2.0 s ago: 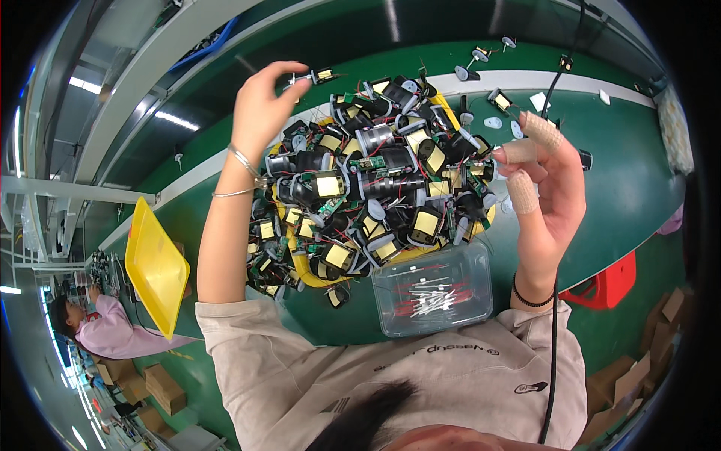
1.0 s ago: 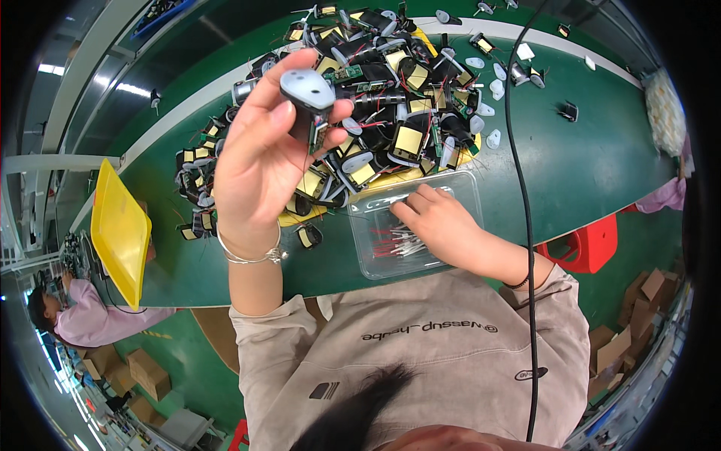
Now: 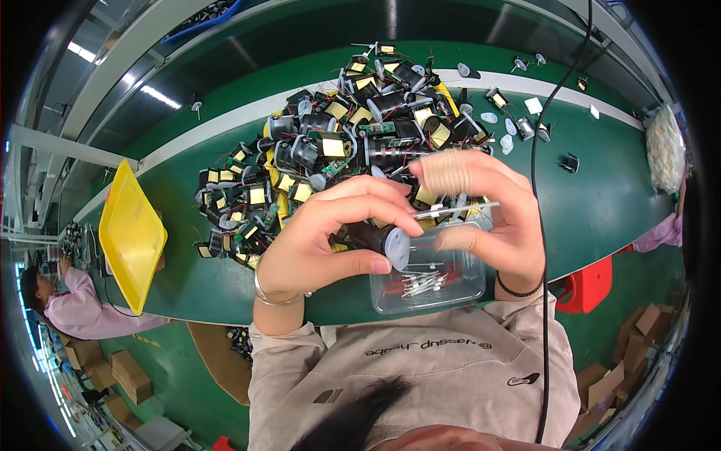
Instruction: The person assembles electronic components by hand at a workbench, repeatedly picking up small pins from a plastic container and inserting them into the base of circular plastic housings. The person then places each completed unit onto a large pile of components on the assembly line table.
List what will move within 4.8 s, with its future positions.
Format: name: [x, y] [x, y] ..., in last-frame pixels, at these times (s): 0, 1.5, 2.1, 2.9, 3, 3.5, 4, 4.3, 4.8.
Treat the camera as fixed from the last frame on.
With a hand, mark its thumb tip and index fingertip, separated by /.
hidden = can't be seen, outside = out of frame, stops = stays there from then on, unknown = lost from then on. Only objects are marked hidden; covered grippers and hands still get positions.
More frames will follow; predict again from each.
black housing with grey cap: [381, 241] [450, 211] [448, 208] [452, 211] [450, 213] [440, 215] [428, 218] [403, 213] [388, 185]
white metal pin with red wires: [453, 210] [511, 218] [489, 261] [484, 269] [480, 272] [437, 228] [422, 230] [414, 217] [421, 183]
left hand: [394, 279]/[407, 230] [415, 233]/[404, 205] [414, 230]/[401, 205] [417, 238]/[400, 206] [416, 239]/[398, 207] [417, 244]/[390, 221] [401, 241]/[384, 226] [403, 230]/[387, 212] [390, 199]/[376, 171]
right hand: [436, 236]/[428, 179] [479, 227]/[524, 163] [449, 273]/[520, 236] [444, 277]/[507, 272] [439, 276]/[498, 275] [440, 238]/[451, 197] [445, 244]/[437, 208] [428, 226]/[423, 203] [448, 177]/[434, 174]

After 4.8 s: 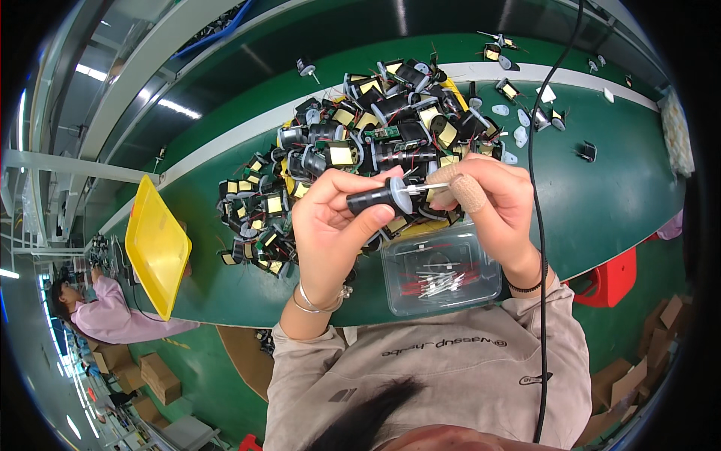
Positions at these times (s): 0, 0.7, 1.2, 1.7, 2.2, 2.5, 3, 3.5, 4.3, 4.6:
black housing with grey cap: [379, 198] [341, 42] stops
white metal pin with red wires: [424, 188] [332, 50] stops
black housing with grey cap: hidden hidden [339, 90] [345, 90] [328, 155] [375, 204] [422, 233] [427, 215] [425, 220] [423, 222]
white metal pin with red wires: hidden hidden hidden hidden hidden [490, 205] [463, 168] [545, 183] [500, 255] [493, 256]
left hand: [393, 206]/[378, 180] [362, 85]/[365, 79] [329, 101]/[343, 87] [350, 91]/[356, 70] [326, 146]/[333, 119] [387, 230]/[385, 170] [433, 263]/[447, 213] [442, 237]/[438, 189] [435, 221]/[431, 192] [432, 223]/[426, 196]
right hand: [450, 181]/[436, 179] [570, 139]/[535, 98] [613, 191]/[588, 157] [454, 267]/[451, 256] [436, 268]/[421, 251] [478, 205]/[503, 147] [454, 186]/[452, 131] [515, 188]/[538, 165] [471, 249]/[487, 226] [468, 250]/[478, 225]

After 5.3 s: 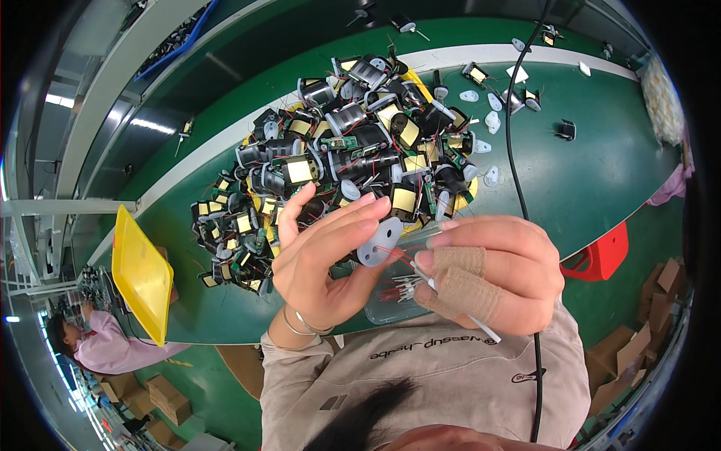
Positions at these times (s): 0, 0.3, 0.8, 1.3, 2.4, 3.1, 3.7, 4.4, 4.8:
black housing with grey cap: [377, 242] [376, 242] [379, 242] [375, 262] [360, 260] [339, 219] hidden hidden hidden
white metal pin with red wires: [448, 300] [448, 300] [444, 296] [427, 269] [391, 253] [388, 204] hidden hidden hidden
black housing with grey cap: hidden hidden hidden hidden hidden hidden [321, 89] [281, 103] [299, 175]
left hand: [396, 242]/[369, 217] [393, 238]/[369, 217] [388, 236]/[368, 216] [395, 262]/[376, 228] [375, 261]/[354, 253] [357, 223]/[339, 197] [305, 86]/[319, 68] [269, 114]/[264, 81] [291, 193]/[287, 135]
right hand: [439, 274]/[440, 264] [439, 275]/[437, 267] [438, 275]/[430, 267] [414, 270]/[415, 233] [425, 256]/[398, 230] [407, 203]/[400, 197] [510, 142]/[525, 71] [487, 258]/[486, 238] [432, 278]/[419, 269]

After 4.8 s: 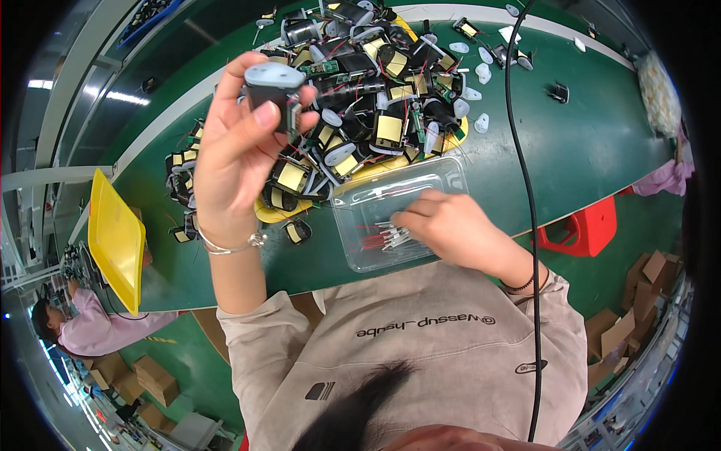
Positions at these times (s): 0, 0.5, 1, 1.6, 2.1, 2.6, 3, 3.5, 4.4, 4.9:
black housing with grey cap: [274, 90] [313, 154] [338, 152] [332, 171] [340, 172] [335, 174] [359, 188] [371, 158] [362, 158] [356, 158]
white metal pin with red wires: hidden hidden [446, 113] [369, 114] [394, 114] [385, 126] [462, 98] [486, 163] [448, 207] [420, 193]
left hand: [264, 106]/[264, 54] [309, 178]/[292, 109] [344, 184]/[337, 111] [338, 191]/[339, 142] [357, 200]/[348, 145] [349, 206]/[353, 149] [371, 224]/[376, 162] [382, 171]/[370, 121] unknown
right hand: [419, 227]/[405, 216] [417, 220]/[393, 213] [452, 125]/[450, 54] [409, 113]/[407, 39] [392, 129]/[379, 84] [390, 140]/[383, 85] [433, 118]/[428, 80] [426, 174]/[438, 132] [444, 200]/[442, 187] [444, 198]/[438, 183]

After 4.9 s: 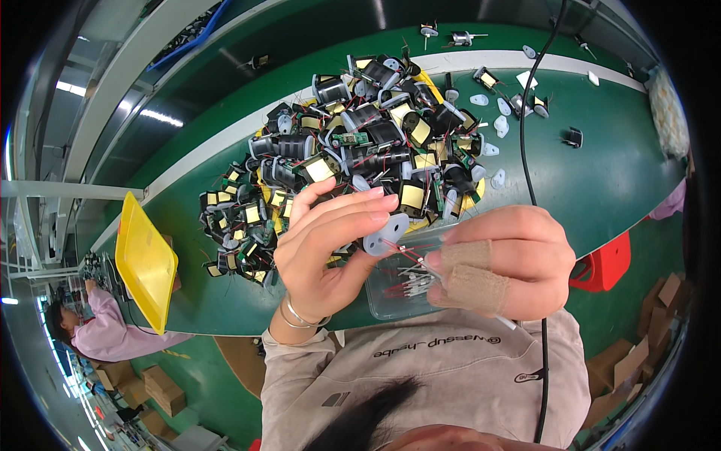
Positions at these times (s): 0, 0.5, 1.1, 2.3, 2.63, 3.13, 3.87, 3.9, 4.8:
black housing with grey cap: [384, 235] [385, 234] hidden [374, 243] [378, 241] [374, 269] [262, 70] [259, 64] [270, 88]
white metal pin with red wires: [434, 272] [428, 269] [436, 279] [423, 238] [406, 239] [397, 263] [284, 40] [280, 33] [289, 72]
left hand: [396, 235]/[380, 212] [372, 231]/[383, 215] unknown
right hand: [454, 273]/[448, 269] [451, 272]/[441, 262] [452, 259]/[446, 272] [420, 250]/[420, 211] [420, 241]/[416, 216] [422, 261]/[405, 243] [481, 135]/[475, 88] [499, 129]/[497, 72] [513, 248]/[515, 222]

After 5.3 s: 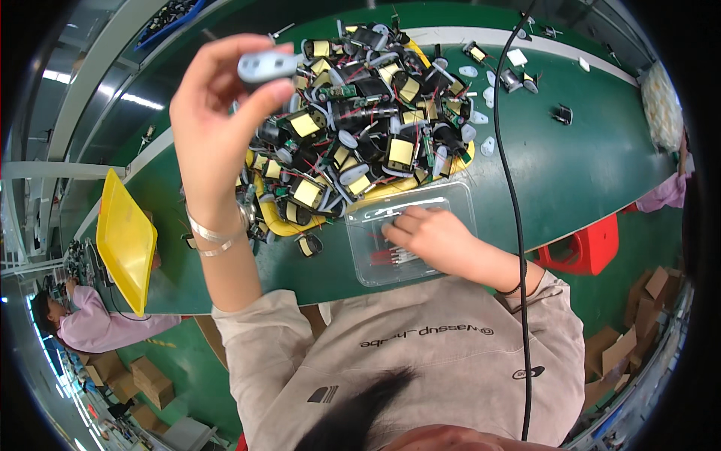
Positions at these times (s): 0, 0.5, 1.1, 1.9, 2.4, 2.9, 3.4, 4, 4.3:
black housing with grey cap: [268, 71] [293, 150] [367, 184] [386, 178] [379, 174] [373, 172] [371, 171] [373, 177] [365, 188]
white metal pin with red wires: hidden [458, 165] [418, 129] [474, 137] [461, 198] [440, 223] [438, 222] [422, 230] [419, 186]
left hand: [289, 80]/[265, 41] [315, 168]/[296, 112] [383, 221]/[383, 167] [391, 187]/[391, 144] [385, 181]/[382, 143] [376, 177]/[373, 140] [375, 173]/[370, 139] [375, 179]/[373, 144] [380, 194]/[359, 139]
right hand: [405, 240]/[398, 229] [429, 191]/[432, 122] [411, 146]/[402, 115] [437, 152]/[463, 107] [433, 189]/[437, 163] [414, 202]/[437, 187] [428, 199]/[430, 190] [430, 192]/[416, 194] [399, 192]/[394, 140]

